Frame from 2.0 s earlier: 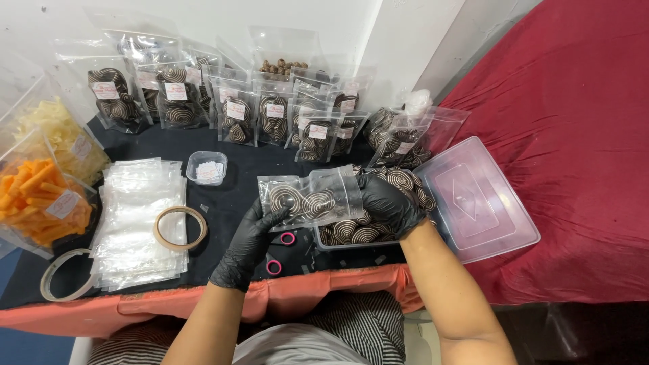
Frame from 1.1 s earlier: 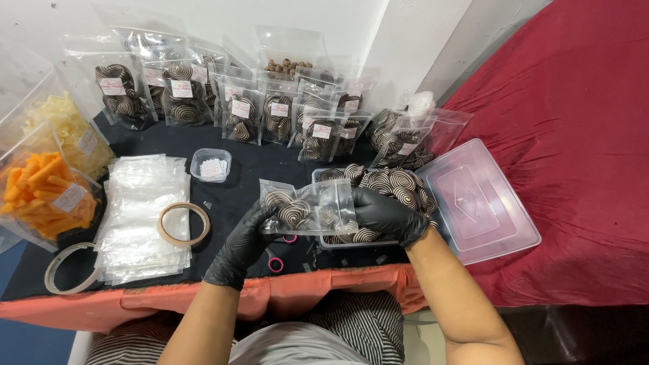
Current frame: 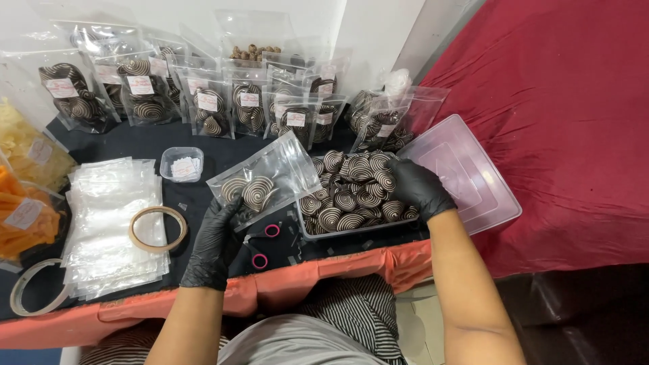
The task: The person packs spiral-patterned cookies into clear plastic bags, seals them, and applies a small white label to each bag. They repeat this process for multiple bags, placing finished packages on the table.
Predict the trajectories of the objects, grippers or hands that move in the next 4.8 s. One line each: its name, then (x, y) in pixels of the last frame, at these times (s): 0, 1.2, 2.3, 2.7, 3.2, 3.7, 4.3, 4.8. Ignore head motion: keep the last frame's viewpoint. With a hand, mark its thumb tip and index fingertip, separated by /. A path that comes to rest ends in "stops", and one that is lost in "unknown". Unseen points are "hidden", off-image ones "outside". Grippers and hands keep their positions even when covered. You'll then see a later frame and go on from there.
spiral cookie: hidden (377, 163) (330, 156) (307, 175) (286, 182) (284, 191) (277, 190) (273, 188)
right hand: (387, 193)/(383, 163) (391, 161)/(387, 154) (339, 154)/(339, 142) (312, 173)/(311, 148) (303, 164)/(306, 147) (294, 188)/(290, 176) (353, 191)/(360, 180) (350, 167)/(348, 157)

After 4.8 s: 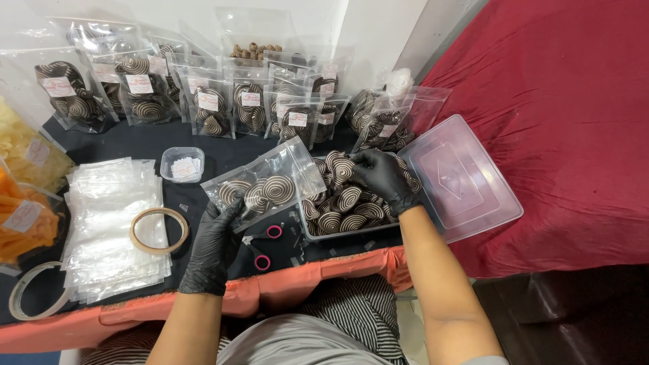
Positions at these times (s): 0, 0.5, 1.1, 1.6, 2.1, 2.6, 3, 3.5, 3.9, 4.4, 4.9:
clear zip bag of spiral cookies: (264, 185) (271, 187) (271, 193) (281, 200) (282, 204) (282, 203) (281, 207) (286, 224) (265, 212) (261, 208) (272, 207)
spiral cookie: (258, 198) (266, 199) (267, 204) (272, 214) (275, 213) (276, 212) (271, 217) hidden hidden hidden hidden
spiral cookie: (278, 189) (287, 189) (288, 195) (294, 203) (299, 209) (300, 207) (293, 211) (298, 225) (272, 213) (269, 208) (279, 204)
spiral cookie: (345, 169) (321, 153) (304, 168) (305, 183) (309, 195) (305, 193) (294, 199) hidden hidden hidden hidden
left hand: (242, 198)/(237, 186) (252, 199)/(246, 189) (253, 203)/(249, 194) (260, 210)/(257, 202) (262, 209)/(256, 203) (262, 210)/(258, 200) (261, 214)/(259, 204) (250, 219)/(268, 204) (271, 219)/(271, 203) (265, 214)/(263, 203) (276, 208)/(275, 200)
right hand: (354, 167)/(352, 158) (331, 161)/(337, 151) (319, 173)/(322, 153) (316, 194)/(315, 174) (326, 201)/(327, 192) (315, 200)/(316, 196) (310, 206)/(311, 196) (314, 207)/(307, 205) (315, 162)/(303, 154) (381, 171)/(376, 163) (393, 173)/(390, 166)

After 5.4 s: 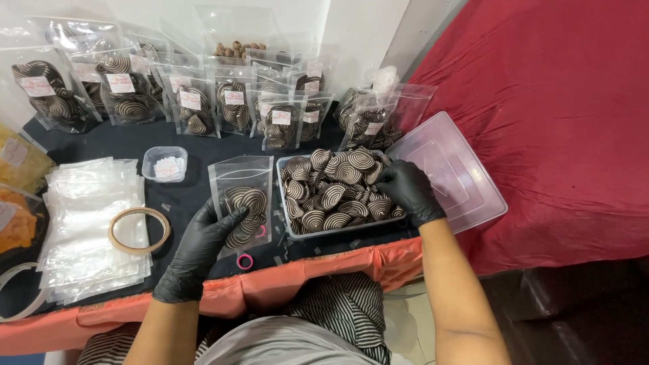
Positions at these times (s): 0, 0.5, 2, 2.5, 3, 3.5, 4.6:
clear zip bag of spiral cookies: (242, 204) (245, 206) (245, 230) (238, 237) (239, 233) (230, 228) (219, 211)
spiral cookie: hidden (376, 187) (257, 217) (251, 217) (251, 214) (243, 210) hidden
left hand: (247, 207)/(245, 194) (249, 208)/(247, 195) (261, 226)/(265, 217) (235, 194)/(244, 193) (247, 196)/(241, 186) (228, 193)/(222, 187) (221, 189)/(209, 187)
right hand: (376, 186)/(375, 180) (373, 183)/(376, 182) (255, 203)/(257, 195) (243, 206)/(245, 193) (245, 203)/(246, 189) (232, 201)/(234, 192) (224, 191)/(224, 184)

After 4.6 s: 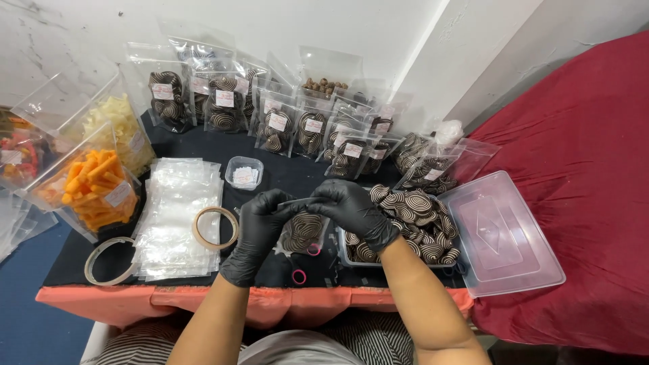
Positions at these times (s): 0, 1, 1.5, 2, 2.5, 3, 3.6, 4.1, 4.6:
clear zip bag of spiral cookies: (302, 226) (288, 205) (294, 188) stops
small white label: hidden (242, 177) (242, 177) (254, 171) (280, 219) (283, 228) (276, 235) stops
left hand: (302, 206)/(293, 202) (293, 233)/(295, 224) (295, 239)/(292, 225) (293, 233)/(290, 215) (278, 222)/(274, 218) (286, 227)/(283, 219) (269, 235)/(270, 227) (207, 224)/(188, 221) (201, 223)/(186, 216)
right hand: (308, 208)/(310, 202) (268, 173)/(269, 168) (247, 184)/(245, 169) (257, 174)/(256, 163) (278, 225)/(282, 219) (289, 223)/(291, 219) (275, 215)/(273, 211) (264, 226)/(259, 219) (241, 230)/(241, 227)

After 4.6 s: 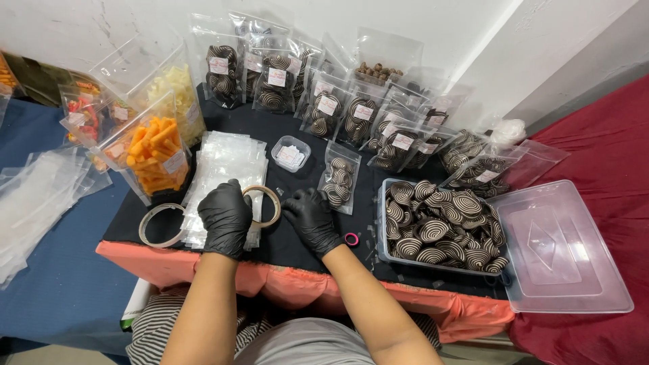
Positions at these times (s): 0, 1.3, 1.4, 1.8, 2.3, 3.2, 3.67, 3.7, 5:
tape roll with brown core: (260, 206) (297, 196) (302, 199) (305, 211) (293, 206) (282, 214) hidden hidden (278, 205)
left hand: (247, 198)/(234, 191) (307, 215)/(315, 193) (314, 217)/(321, 194) (325, 228)/(335, 208) (311, 218)/(315, 203) (300, 219)/(303, 201) (306, 216)/(298, 209) (307, 214)/(297, 206) (311, 215)/(303, 203)
right hand: (284, 210)/(284, 207) (328, 203)/(322, 187) (330, 205)/(325, 188) (326, 215)/(327, 205) (330, 214)/(327, 215) (336, 216)/(337, 219) (331, 222)/(334, 220) (329, 223)/(334, 221) (335, 217)/(338, 208)

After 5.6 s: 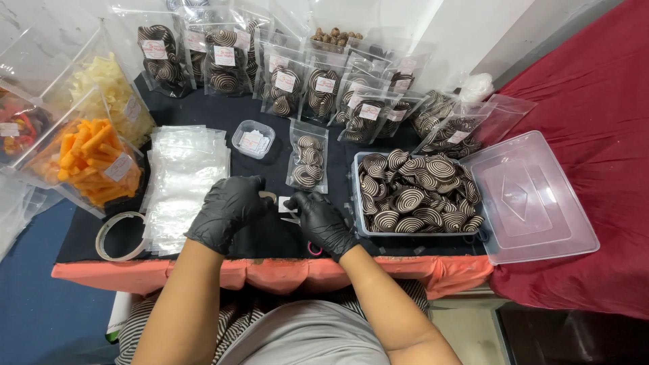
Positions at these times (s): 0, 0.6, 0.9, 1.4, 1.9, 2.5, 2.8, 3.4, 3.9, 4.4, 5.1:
tape roll with brown core: (256, 199) (232, 191) (231, 193) (235, 194) (239, 195) (241, 196) (242, 198) hidden hidden hidden hidden
scissors with pink and black handles: (307, 228) (307, 228) (307, 228) (307, 228) (309, 229) (320, 242) (309, 227) (281, 198) (287, 229) (281, 223) (284, 222)
left hand: (274, 189)/(262, 185) (257, 192)/(246, 186) (249, 194)/(237, 200) (251, 200)/(239, 201) (260, 199)/(245, 198) (255, 203)/(245, 202) (257, 202)/(246, 202) (259, 200)/(245, 199) (256, 202)/(244, 202) (257, 203)/(246, 198) (265, 197)/(253, 194)
right hand: (305, 209)/(291, 205) (299, 216)/(295, 211) (302, 214)/(294, 209) (306, 214)/(311, 206) (320, 247)/(319, 223) (338, 248)/(328, 227) (321, 240)/(316, 216) (283, 214)/(284, 196) (290, 218)/(277, 249) (286, 211)/(272, 237) (284, 212)/(272, 241)

